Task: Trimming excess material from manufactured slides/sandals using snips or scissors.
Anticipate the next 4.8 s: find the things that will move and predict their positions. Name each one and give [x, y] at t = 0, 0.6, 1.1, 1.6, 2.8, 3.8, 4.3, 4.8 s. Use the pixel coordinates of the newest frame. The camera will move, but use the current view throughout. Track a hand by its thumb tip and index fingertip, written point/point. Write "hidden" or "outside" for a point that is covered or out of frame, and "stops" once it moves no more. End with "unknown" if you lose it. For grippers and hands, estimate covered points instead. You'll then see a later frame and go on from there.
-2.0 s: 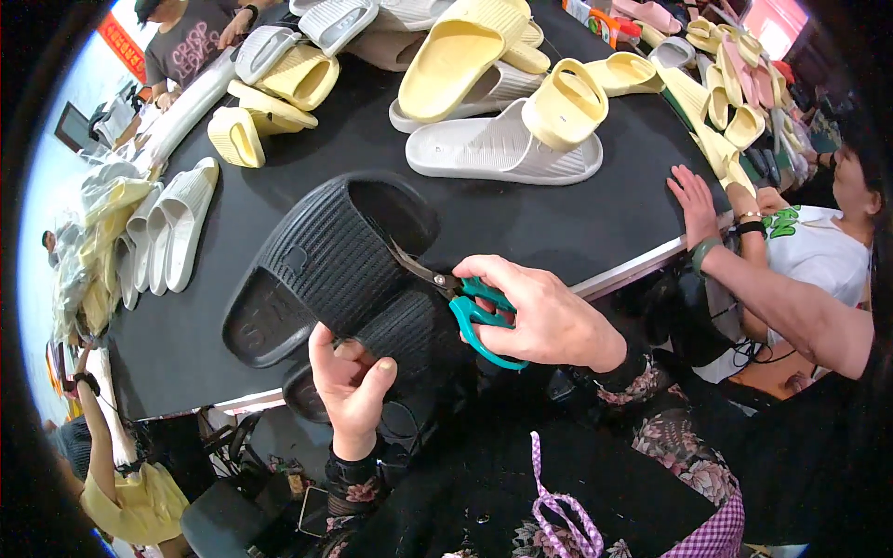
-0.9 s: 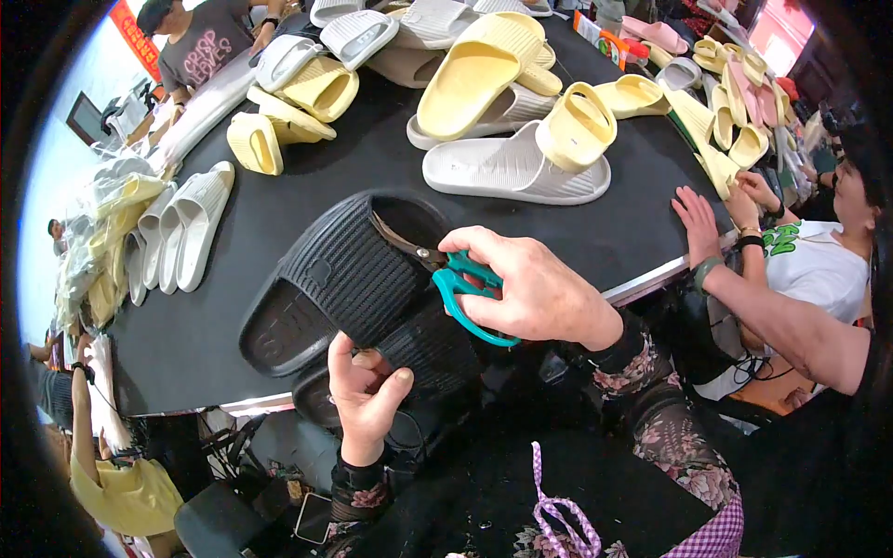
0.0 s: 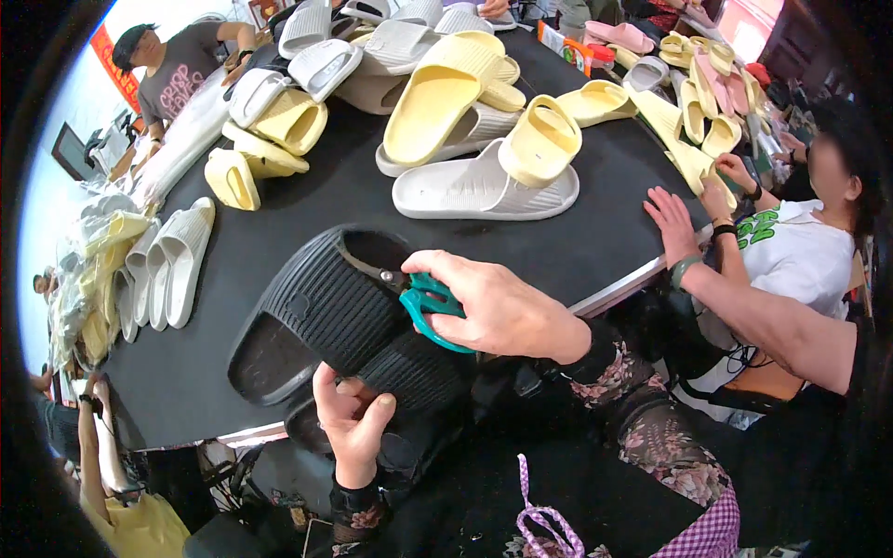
teal-handled scissors: [410, 290] [455, 288] [580, 266] [586, 271] [543, 270] [560, 262] [521, 261] [433, 254]
black ribbed slide: [322, 310] [348, 308] [355, 199] [467, 110] [492, 97] [526, 83] stops
black ribbed slide: [399, 382] [398, 382] [433, 272] [533, 172] [547, 196] [595, 155] stops
bundle of clear plastic bags: [109, 439] [109, 439] [109, 439] [109, 439] [109, 439] [109, 439] [109, 439] [166, 502]
left hand: [388, 396]/[331, 347] [389, 381]/[338, 333] [440, 256]/[407, 197] [521, 194]/[492, 131] [496, 201]/[474, 148] [390, 160]/[384, 157] [364, 406]/[356, 383] [259, 514]/[259, 458]
right hand: [430, 314]/[419, 264] [452, 320]/[449, 271] [566, 286]/[577, 240] [571, 296]/[581, 249] [525, 286]/[539, 245] [547, 273]/[560, 236] [523, 272]/[518, 237] [451, 262]/[430, 228]

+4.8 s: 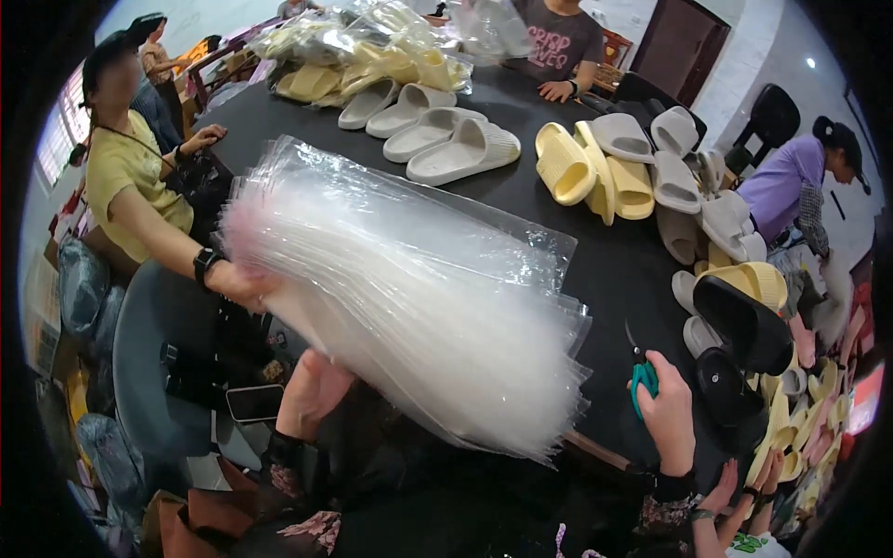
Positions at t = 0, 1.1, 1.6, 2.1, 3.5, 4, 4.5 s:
teal-handled scissors: [642, 368] hidden hidden [632, 351] stops
bundle of clear plastic bags: [405, 304] [635, 329] [721, 352] [756, 395] [797, 469] [801, 482] [793, 479]
left hand: [315, 362]/[361, 328] [471, 270]/[503, 255] [564, 259]/[577, 254] [700, 297]/[700, 296] [764, 440]/[778, 422] [737, 496]/[758, 474] [720, 493]/[750, 477]
right hand: [642, 383]/[653, 354] [677, 382]/[637, 356] [706, 493]/[697, 403] [672, 460]/[683, 440] [724, 466]/[733, 462] [742, 472]/[749, 469] [733, 484]/[741, 472]

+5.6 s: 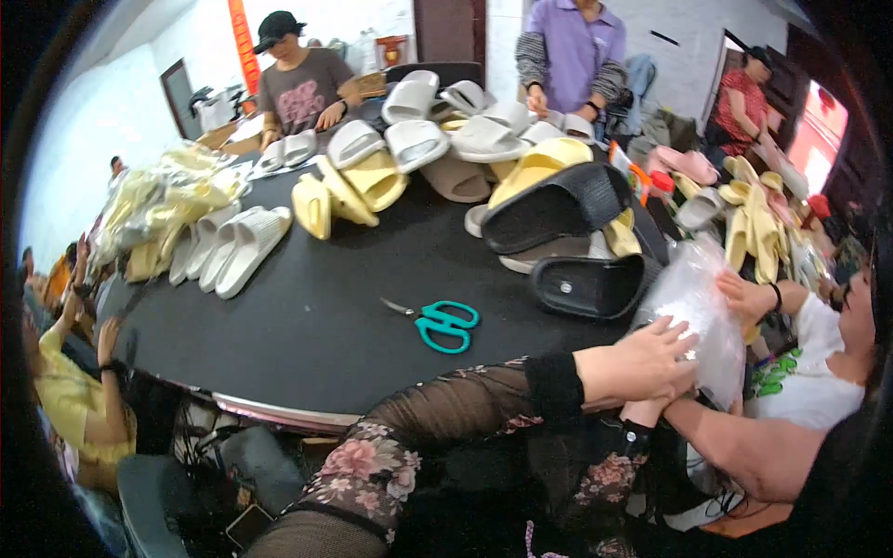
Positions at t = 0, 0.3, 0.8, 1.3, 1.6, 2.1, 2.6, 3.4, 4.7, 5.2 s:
teal-handled scissors: [433, 321] [433, 321] [433, 321] [433, 321] [433, 321] [432, 317] [391, 301] [430, 267] stops
bundle of clear plastic bags: [694, 318] [685, 317] [694, 313] [734, 240] [734, 240] [734, 240] [734, 240] hidden hidden hidden
off-white ribbed slide: [253, 250] [253, 250] [253, 250] [253, 250] [253, 250] [253, 250] [277, 235] [288, 261] [322, 351] [327, 350]
off-white ribbed slide: [227, 247] [227, 247] [227, 247] [227, 247] [227, 247] [227, 247] [227, 247] [251, 228] [310, 289] [317, 290]
left hand: [669, 393]/[692, 363] [652, 417]/[686, 374] [429, 392]/[443, 350] [324, 353]/[328, 328] [326, 329]/[331, 308] [314, 254]/[310, 237] [306, 235]/[302, 227] [283, 247]/[269, 235] [292, 326]/[302, 317] [299, 320]/[301, 312]

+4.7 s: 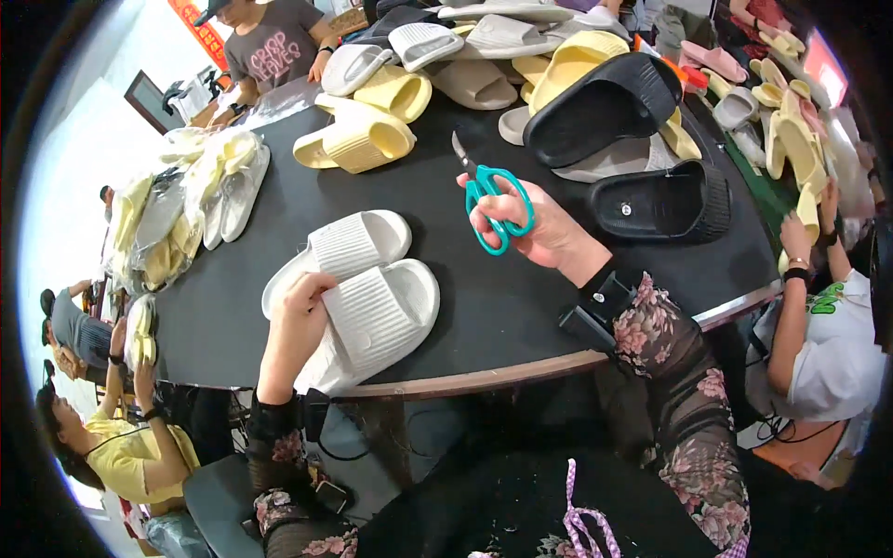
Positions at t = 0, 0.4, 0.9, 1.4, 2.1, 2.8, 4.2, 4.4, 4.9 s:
teal-handled scissors: [484, 190] [486, 195] [473, 243] [455, 277] [455, 270] [462, 243] [469, 221] [476, 221] [499, 168]
off-white ribbed slide: [368, 324] [373, 316] [350, 268] [350, 282] [378, 282] [400, 301] [410, 301] [427, 292] [467, 269]
off-white ribbed slide: [338, 257] [342, 252] [277, 224] [273, 248] [311, 232] [345, 231] [351, 223] [363, 215] [383, 191]
left hand: [326, 296]/[334, 283] [332, 284]/[332, 274] [287, 281]/[281, 261] [294, 304]/[289, 279] [317, 297]/[320, 275] [342, 306]/[350, 280] [354, 307]/[361, 283] [358, 304]/[362, 286] [375, 242]/[367, 218]
right hand: [485, 199]/[465, 183] [481, 209]/[465, 194] [475, 273]/[450, 216] [468, 294]/[444, 256] [463, 287]/[446, 250] [466, 264]/[454, 222] [468, 247]/[456, 194] [474, 243]/[464, 192] [483, 185]/[497, 139]

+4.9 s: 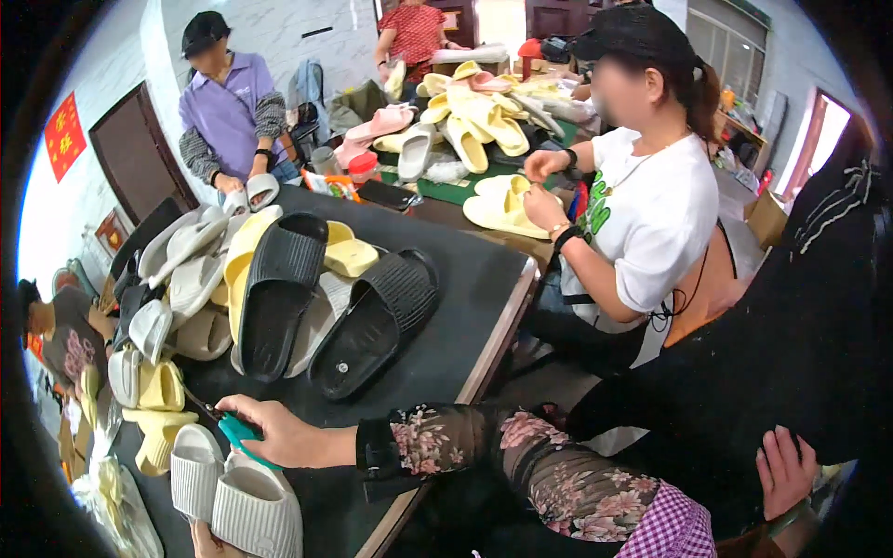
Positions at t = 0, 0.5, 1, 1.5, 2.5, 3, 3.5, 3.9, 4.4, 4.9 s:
teal-handled scissors: [233, 425] [229, 406] [240, 411] [248, 422] [249, 449] stops
off-white ribbed slide: [258, 519] [239, 474] [271, 502] stops
off-white ribbed slide: [195, 485] [190, 448] [225, 487] [236, 493] [241, 510] [243, 527] stops
left hand: [221, 522]/[204, 509] [202, 485]/[204, 481] [189, 497]/[186, 489] [217, 494]/[208, 490] [205, 494]/[193, 474] [203, 506]/[187, 487] stops
right hand: [236, 443]/[217, 403] [235, 425]/[218, 383] [247, 421]/[226, 391] [254, 441]/[231, 405] [268, 453]/[227, 436] [272, 452]/[231, 437] [275, 455]/[230, 441] [271, 455]/[229, 442] stops

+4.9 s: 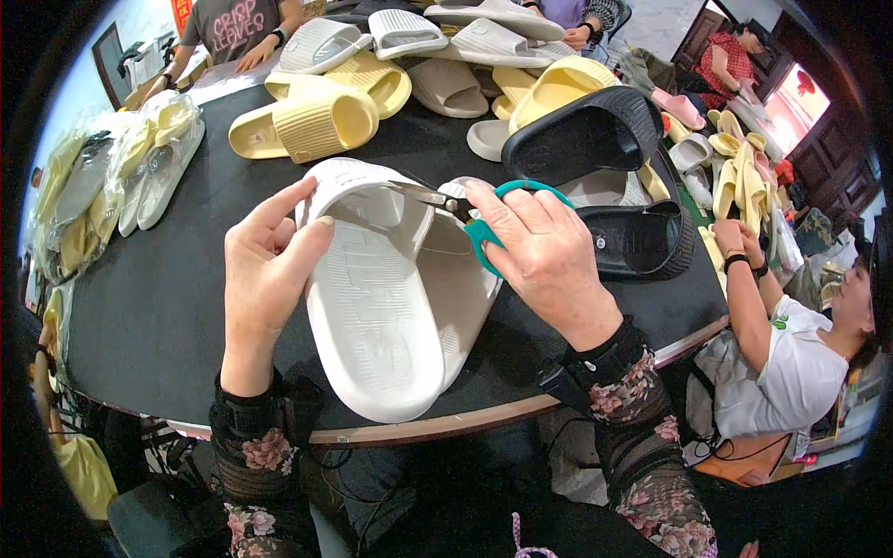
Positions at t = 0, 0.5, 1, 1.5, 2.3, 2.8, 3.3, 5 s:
teal-handled scissors: [476, 216] [475, 217] [474, 214] [475, 214] [494, 200] [488, 197] [503, 196] [588, 301]
off-white ribbed slide: [371, 286] [370, 286] [370, 284] [364, 283] [353, 268] [347, 262] [356, 259] hidden
left hand: [322, 221]/[312, 185] [321, 222]/[312, 186] [318, 222]/[309, 184] [314, 219]/[306, 181] [306, 227]/[304, 185] [301, 243]/[307, 198] [318, 248]/[326, 204] [634, 201]/[619, 195]
right hand: [490, 235]/[474, 185] [487, 236]/[475, 187] [487, 234]/[476, 183] [485, 238]/[475, 186] [500, 220]/[504, 169] [496, 213]/[500, 179] [507, 214]/[514, 187] [576, 302]/[597, 268]

